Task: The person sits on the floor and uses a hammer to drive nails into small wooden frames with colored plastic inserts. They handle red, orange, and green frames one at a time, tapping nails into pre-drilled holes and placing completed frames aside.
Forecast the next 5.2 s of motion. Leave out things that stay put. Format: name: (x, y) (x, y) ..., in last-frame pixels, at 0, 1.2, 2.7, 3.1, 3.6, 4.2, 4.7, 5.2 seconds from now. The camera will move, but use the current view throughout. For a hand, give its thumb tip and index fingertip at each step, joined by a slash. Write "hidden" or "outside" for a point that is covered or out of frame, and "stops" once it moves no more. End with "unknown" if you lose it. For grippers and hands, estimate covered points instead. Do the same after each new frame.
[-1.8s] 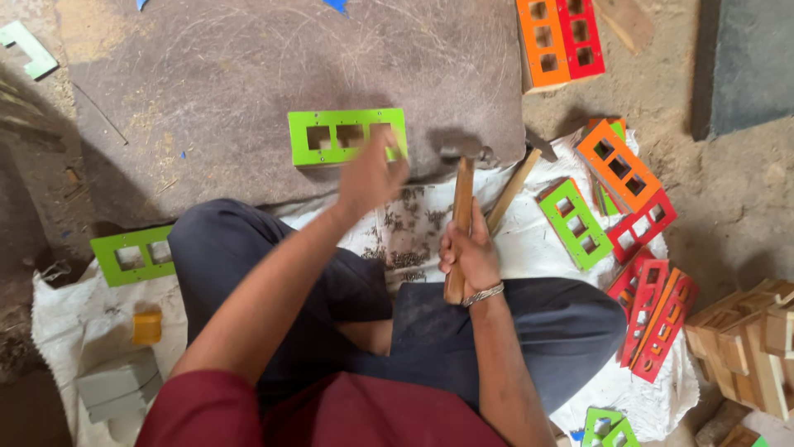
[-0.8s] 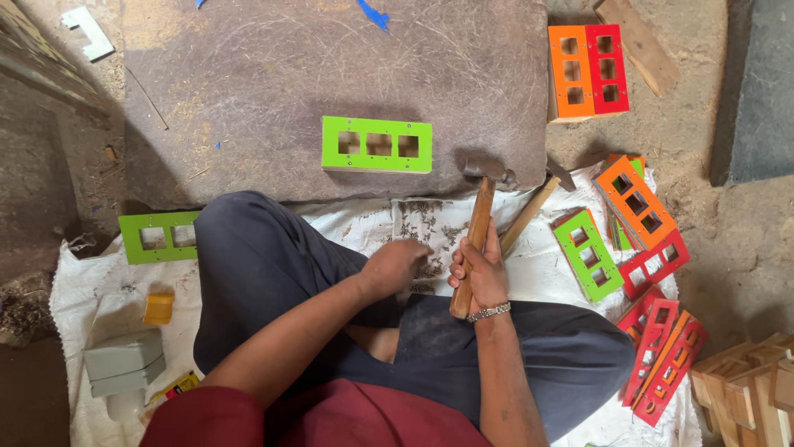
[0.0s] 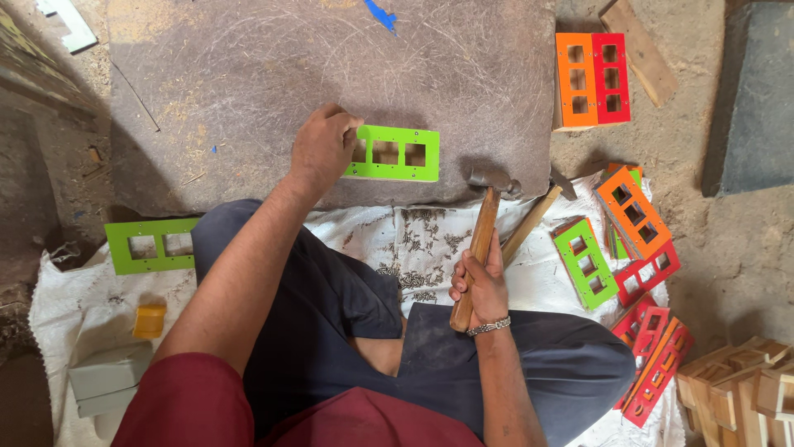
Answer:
ball-peen hammer with wooden handle: (484, 236) (390, 167) (388, 154) (389, 161) (466, 231) (490, 229) (483, 239) (513, 228)
wooden box with green three-window top: (385, 153) (385, 153) (385, 153) (385, 153) (377, 152) (542, 116) (628, 71) (623, 72)
left hand: (350, 127)/(358, 125) (353, 133)/(331, 78) (336, 130)/(314, 80) (334, 131)/(314, 83) (374, 185)/(377, 152) (527, 148)/(528, 122) (594, 105)/(619, 71) (578, 207)/(593, 174)
right hand: (467, 253)/(493, 227) (393, 219)/(406, 173) (388, 205)/(401, 161) (385, 216)/(400, 174) (442, 255)/(476, 224) (470, 245)/(492, 231) (480, 244)/(495, 229) (517, 251)/(531, 244)

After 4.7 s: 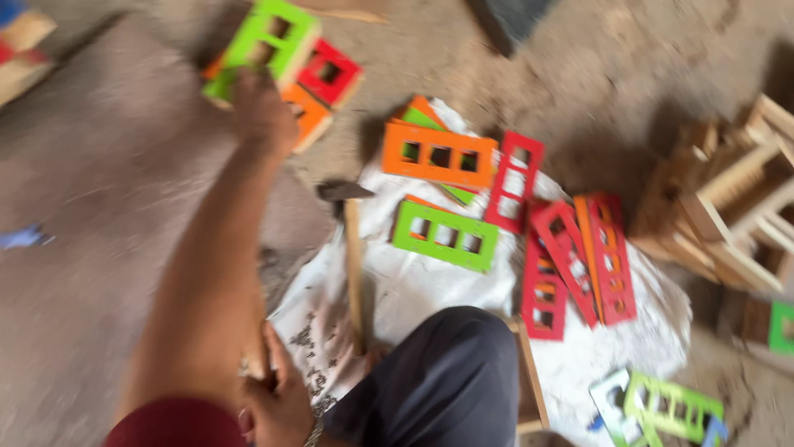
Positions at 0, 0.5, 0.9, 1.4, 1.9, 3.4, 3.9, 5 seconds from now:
ball-peen hammer with wooden handle: (263, 341) (242, 339) (249, 346) (249, 346) (249, 346) (255, 333) (95, 403) outside
wooden box with green three-window top: (262, 52) (251, 62) (243, 70) (232, 80) stops
open bare wooden box: (741, 189) (741, 189) (741, 189) (714, 159) (702, 180) outside outside outside
left hand: (279, 100)/(259, 58) (296, 249)/(273, 213) (302, 258)/(281, 230) (275, 283)/(255, 262) (221, 341)/(202, 330) (90, 375)/(85, 361) (93, 373)/(84, 365) (137, 390)/(105, 377)
right hand: (248, 364)/(276, 312) (251, 367)/(294, 314) (572, 190)/(621, 150) (608, 162)/(616, 153) (631, 186)/(656, 180) (251, 358)/(252, 340) outside outside

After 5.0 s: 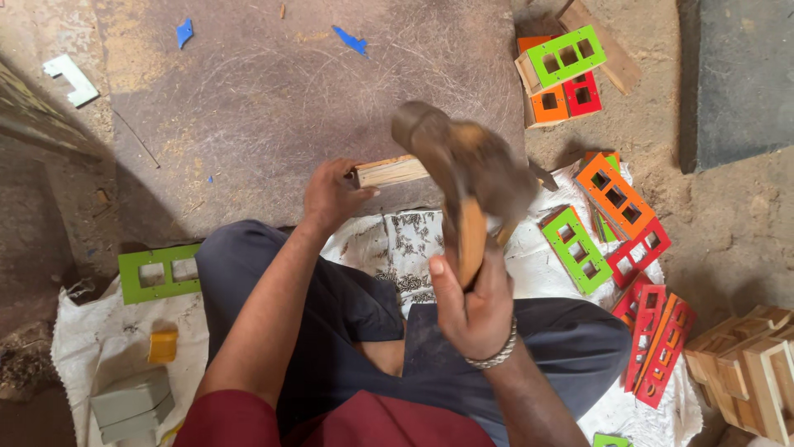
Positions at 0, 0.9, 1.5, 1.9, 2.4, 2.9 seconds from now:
ball-peen hammer with wooden handle: (469, 211) (483, 217) (478, 232) stops
open bare wooden box: (403, 170) (383, 166) (376, 167) (368, 173) (367, 181) (373, 174)
green three-window plate: (576, 250) (576, 250) (600, 242) (581, 249) (419, 180) (376, 176)
left hand: (376, 192)/(367, 169) (355, 178)/(330, 157) (365, 197)/(368, 184) (358, 198)/(367, 190) (318, 174)/(309, 165) (333, 185)/(321, 162)
right hand: (442, 262)/(458, 244) (466, 221)/(469, 226) (586, 267)/(603, 256) (574, 268)/(587, 260) (421, 218)/(420, 193) (398, 215)/(406, 152)

